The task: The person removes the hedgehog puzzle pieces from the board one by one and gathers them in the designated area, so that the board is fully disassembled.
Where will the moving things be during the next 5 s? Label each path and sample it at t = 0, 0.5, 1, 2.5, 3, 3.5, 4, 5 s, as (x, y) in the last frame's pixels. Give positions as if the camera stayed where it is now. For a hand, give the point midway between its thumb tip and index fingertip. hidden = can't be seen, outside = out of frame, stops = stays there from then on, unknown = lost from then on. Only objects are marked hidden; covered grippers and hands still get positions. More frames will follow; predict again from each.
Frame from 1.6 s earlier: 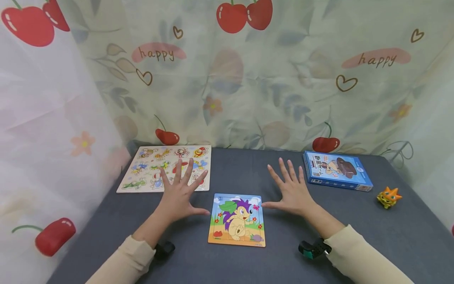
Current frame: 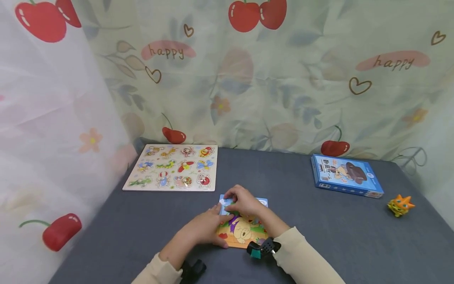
puzzle piece with sky and green leaf: (228, 204) (229, 205) (229, 205) (283, 201) stops
right hand: (225, 202) (232, 199) (231, 198) (282, 195) (281, 195) (280, 195) (276, 193) (238, 202)

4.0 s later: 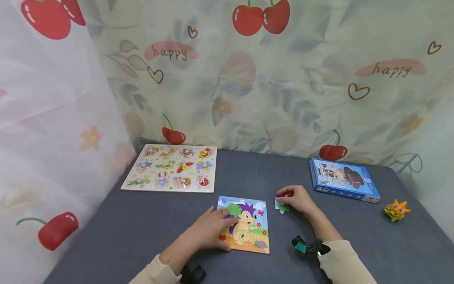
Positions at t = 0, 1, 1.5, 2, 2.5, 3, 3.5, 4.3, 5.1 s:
puzzle piece with purple spikes and green tab: (243, 206) (241, 206) (241, 205) (246, 205) (265, 201) (290, 200) (305, 204) (303, 206) (303, 206)
right hand: (275, 195) (237, 203) (240, 200) (247, 200) (268, 194) (292, 193) (307, 196) (302, 202) (303, 204)

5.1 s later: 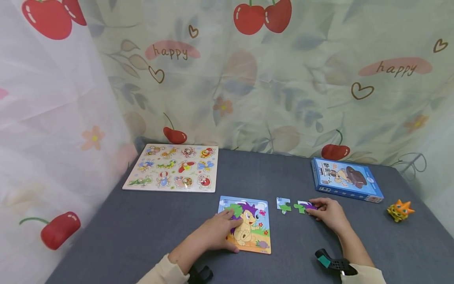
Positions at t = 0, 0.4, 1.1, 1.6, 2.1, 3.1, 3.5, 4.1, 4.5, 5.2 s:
puzzle piece with cloud and pink butterfly: (259, 209) (259, 209) (259, 209) (259, 209) (258, 208) (260, 208) (279, 203) (307, 202) (324, 203) (327, 209)
left hand: (242, 232) (241, 232) (254, 234) stops
right hand: (304, 204) (305, 201) (268, 201) (255, 204) (252, 205) (260, 201) (278, 196) (306, 192) (323, 193) (326, 201)

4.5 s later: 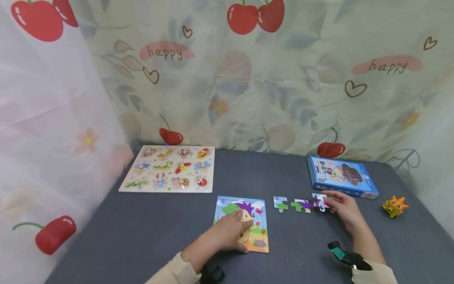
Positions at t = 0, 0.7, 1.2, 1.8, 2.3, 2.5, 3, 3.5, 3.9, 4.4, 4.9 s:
puzzle piece with cloud and pink butterfly: (320, 201) (323, 207) stops
right hand: (319, 191) (322, 199) (322, 203) (321, 197) (300, 195) (286, 195) (254, 200) (231, 214) (231, 215) (230, 212) (230, 209)

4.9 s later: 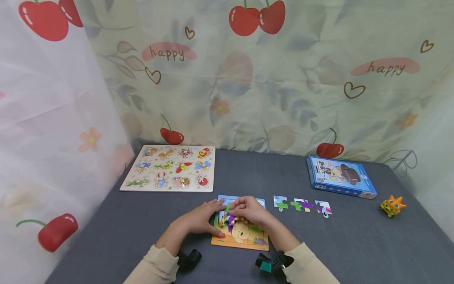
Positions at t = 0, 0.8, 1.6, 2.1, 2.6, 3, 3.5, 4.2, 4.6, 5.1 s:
puzzle piece with red flowers and purple spikes: (227, 219) (258, 217) (278, 218) (283, 222) (283, 223) (284, 223) (284, 223) hidden hidden (284, 224)
right hand: (230, 208) (257, 207) (278, 208) (283, 213) (283, 218) (283, 220) (282, 216) (249, 213) (241, 213) (240, 209)

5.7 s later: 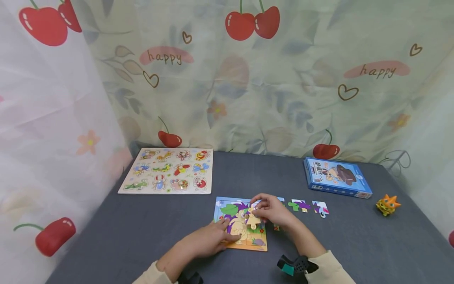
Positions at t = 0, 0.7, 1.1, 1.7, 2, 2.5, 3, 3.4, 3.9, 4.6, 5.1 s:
puzzle piece with beige hedgehog body: (253, 219) (283, 217) (299, 222) (305, 227) stops
right hand: (250, 205) (279, 203) (295, 207) (300, 213) (300, 216) (302, 219) (302, 219) (292, 213) (264, 214) (249, 216) (252, 214)

